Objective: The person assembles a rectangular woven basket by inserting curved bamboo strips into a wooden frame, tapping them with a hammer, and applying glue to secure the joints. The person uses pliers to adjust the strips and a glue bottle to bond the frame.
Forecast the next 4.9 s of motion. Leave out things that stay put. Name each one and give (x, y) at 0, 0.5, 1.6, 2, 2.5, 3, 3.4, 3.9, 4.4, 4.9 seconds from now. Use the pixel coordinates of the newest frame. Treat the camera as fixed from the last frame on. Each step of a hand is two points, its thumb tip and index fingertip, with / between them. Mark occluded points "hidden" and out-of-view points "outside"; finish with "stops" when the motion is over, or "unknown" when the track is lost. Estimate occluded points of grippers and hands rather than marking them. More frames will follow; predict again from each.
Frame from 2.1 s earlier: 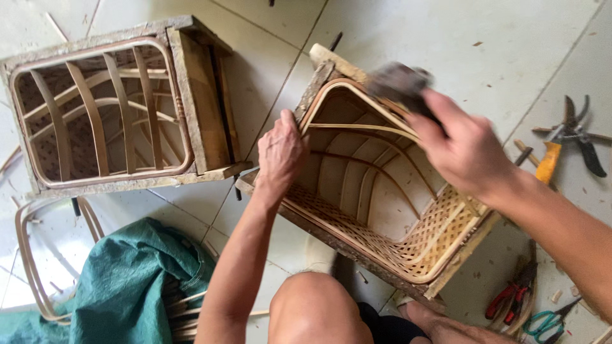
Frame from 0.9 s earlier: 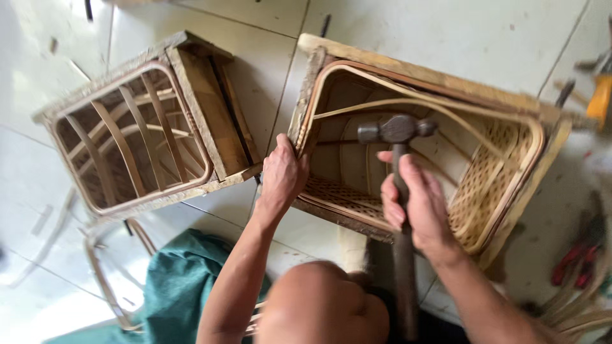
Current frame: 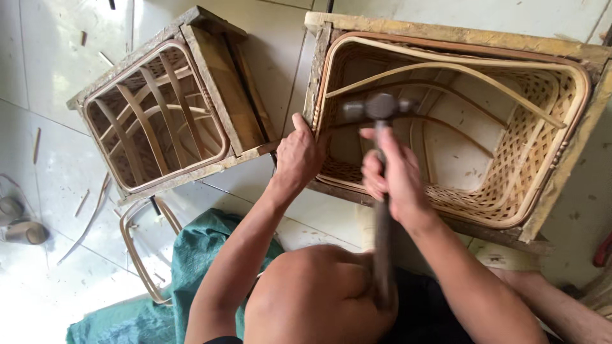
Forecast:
ball-peen hammer: (382, 177) outside outside outside (578, 203) stops
red-handled pliers: (603, 251) (603, 251) (603, 251) (603, 251) outside outside (588, 204) (534, 165) (536, 162) (547, 157)
woven basket in wooden frame: (449, 132) (418, 141) (418, 141) (394, 139) (395, 132) (420, 138) (396, 140) (395, 138) (397, 139) (397, 144)
left hand: (324, 134)/(300, 127) (376, 203)/(399, 173) (433, 201)/(445, 170) (534, 111)/(528, 70) (530, 94)/(523, 50) (543, 78)/(559, 50) (534, 83)/(538, 57) (538, 71)/(543, 58) (543, 71)/(545, 55) (511, 91)/(488, 59)
right hand: (379, 124)/(351, 130) (581, 215)/(571, 214) outside (551, 199)/(568, 190) (589, 247)/outside outside (569, 214)/(549, 183) (510, 181)/(506, 152) (515, 175)/(504, 162) (540, 158)/(521, 166)

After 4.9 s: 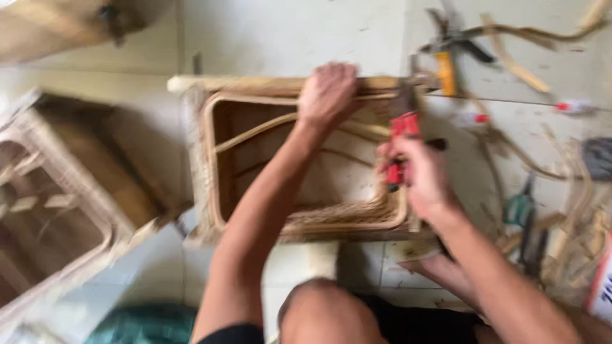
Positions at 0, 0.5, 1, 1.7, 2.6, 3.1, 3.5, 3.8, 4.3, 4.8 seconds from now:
ball-peen hammer: (435, 145) (435, 145) (435, 145) (435, 145) (435, 145) (435, 145) (435, 145) (435, 145) (458, 183) (315, 164)
red-handled pliers: (403, 134) (335, 148) (274, 162) (241, 153) (258, 212) (400, 159) (503, 190) (477, 165) (480, 176) (483, 186)
woven basket in wooden frame: (304, 158) (328, 141) (328, 138) (320, 127) (322, 124) (313, 132) (291, 137) (309, 135) (339, 135) (327, 130)
left hand: (371, 95)/(348, 75) (214, 140)/(205, 120) (224, 180)/(212, 162) (220, 177)/(209, 158) (222, 184)/(219, 162) (227, 189)/(201, 185) (219, 184)/(200, 183) (227, 188)/(207, 184) (242, 180)/(192, 159) (236, 175)/(187, 162)
right hand: (405, 137)/(396, 148) (419, 204)/(420, 203) (308, 180)/(297, 168) (280, 168)/(283, 161) (293, 222)/(287, 202) (418, 185)/(419, 171) (501, 203)/(506, 218) (455, 190)/(467, 180) (460, 180)/(464, 167) (378, 179)/(372, 169)

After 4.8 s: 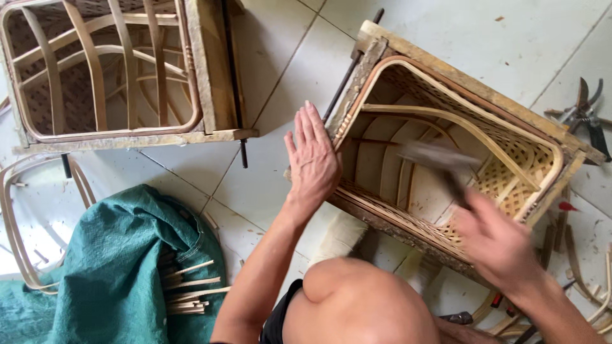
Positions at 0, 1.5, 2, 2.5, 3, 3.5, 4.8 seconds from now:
ball-peen hammer: (456, 186) (512, 120) (478, 285) (449, 284) stops
woven basket in wooden frame: (442, 155) (410, 151) (432, 145) (417, 147) (417, 157) (446, 159) (422, 146)
curved bamboo strip: outside outside outside outside (602, 162) (602, 239) (440, 148)
left hand: (334, 143)/(305, 106) (337, 121)/(327, 108) (384, 159)/(390, 132) (385, 229)/(409, 199) (382, 225)/(407, 196) (387, 170)/(392, 154) (324, 133)/(313, 107)
right hand: (464, 225)/(464, 213) (505, 154)/(509, 141) (478, 298)/(488, 292) (602, 228)/(598, 229) (607, 180)/outside (539, 324)/(533, 307) (395, 122)/(379, 105)

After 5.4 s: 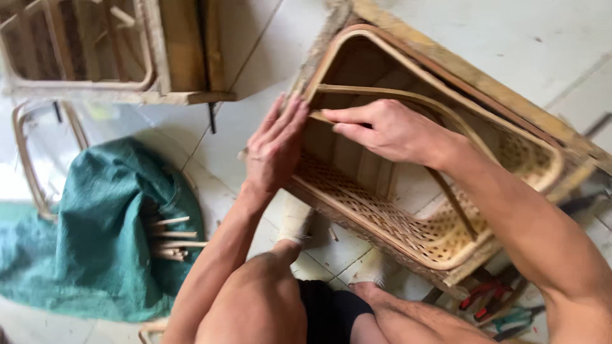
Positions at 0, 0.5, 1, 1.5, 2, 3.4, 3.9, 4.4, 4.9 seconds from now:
woven basket in wooden frame: (421, 148) (376, 142) (383, 130) (393, 142) (406, 140) (418, 151) (418, 152) (419, 158) (392, 150)
curved bamboo strip: hidden hidden hidden hidden outside (389, 172) (379, 163) (398, 153) (410, 170)
left hand: (292, 131)/(304, 108) (286, 127)/(276, 102) (279, 120)/(274, 122) (289, 135)/(276, 107) (287, 145)/(268, 114) (285, 146)/(290, 126) (286, 142)/(280, 114) (307, 154)/(282, 113) (486, 125)/(466, 74)
right hand: (340, 133)/(324, 118) outside (558, 254)/(564, 252) (561, 240)/(568, 230) outside (316, 154)/(303, 133) (335, 146)/(323, 113) (368, 168)/(385, 121) (578, 258)/(603, 243)

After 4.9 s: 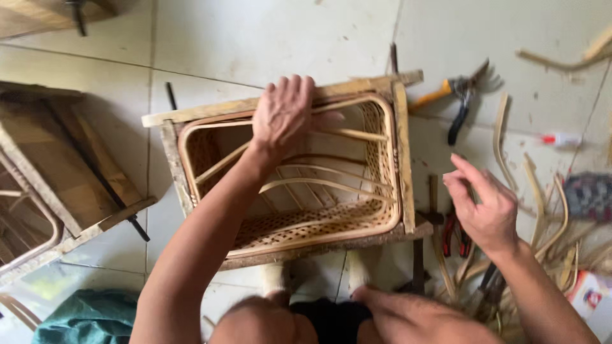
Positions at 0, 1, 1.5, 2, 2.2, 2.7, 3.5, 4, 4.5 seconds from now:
red-handled pliers: (455, 232) (455, 232) (455, 232) (455, 232) (455, 232) (455, 232) (457, 219) (476, 236) (507, 245)
woven basket in wooden frame: (287, 174) (300, 185) (284, 168) (287, 167) (287, 171) (290, 171) (289, 162) (309, 168) (312, 168)
left hand: (337, 119)/(303, 91) (324, 133)/(302, 91) (316, 266)/(325, 220) (315, 267)/(316, 231) (314, 271)/(318, 230) (347, 254)/(343, 234) (375, 235)/(373, 227) (388, 243)/(380, 232) (382, 242)/(381, 230)
right hand: (449, 179)/(453, 159) (419, 166)/(423, 164) (484, 171)/(502, 164) (492, 208)/(502, 202) (475, 220)/(481, 217) (431, 261)/(435, 244) (450, 245)/(469, 232) (464, 244)/(476, 240) (493, 241)/(488, 239)

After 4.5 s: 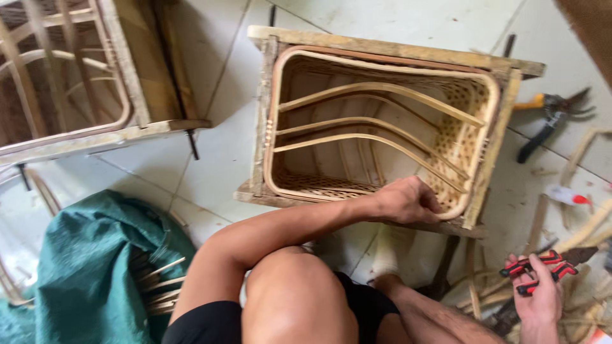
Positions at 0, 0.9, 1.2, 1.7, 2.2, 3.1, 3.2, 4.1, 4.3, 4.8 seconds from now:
ball-peen hammer: (446, 263) (446, 263) (446, 263) (446, 263) (446, 263) (446, 263) (446, 263) (446, 263) (456, 253) (518, 160)
red-handled pliers: (547, 266) (473, 207) (471, 207) (447, 243) (513, 204) (515, 192) (550, 223) (513, 244) stops
woven basket in wooden frame: (381, 132) (351, 122) (350, 120) (373, 124) (373, 124) (373, 145) (366, 136) (354, 124) (352, 129) (389, 147)
left hand: (435, 221)/(433, 211) (424, 216)/(422, 211) (424, 213)/(420, 206) (326, 212)/(327, 180) (358, 171)/(365, 127) (438, 101)/(409, 64) (424, 91)/(389, 52) (414, 84)/(381, 52) (414, 76)/(387, 52) (408, 56)/(403, 52)
right hand: (535, 257)/(528, 255) (533, 214)/(526, 194) (531, 220)/(533, 203) (449, 265)/(459, 256) (496, 219)/(486, 211) (519, 205)/(496, 202) (528, 242)/(521, 237) (479, 250)/(494, 251) (445, 253)/(459, 249) (508, 184)/(501, 174)

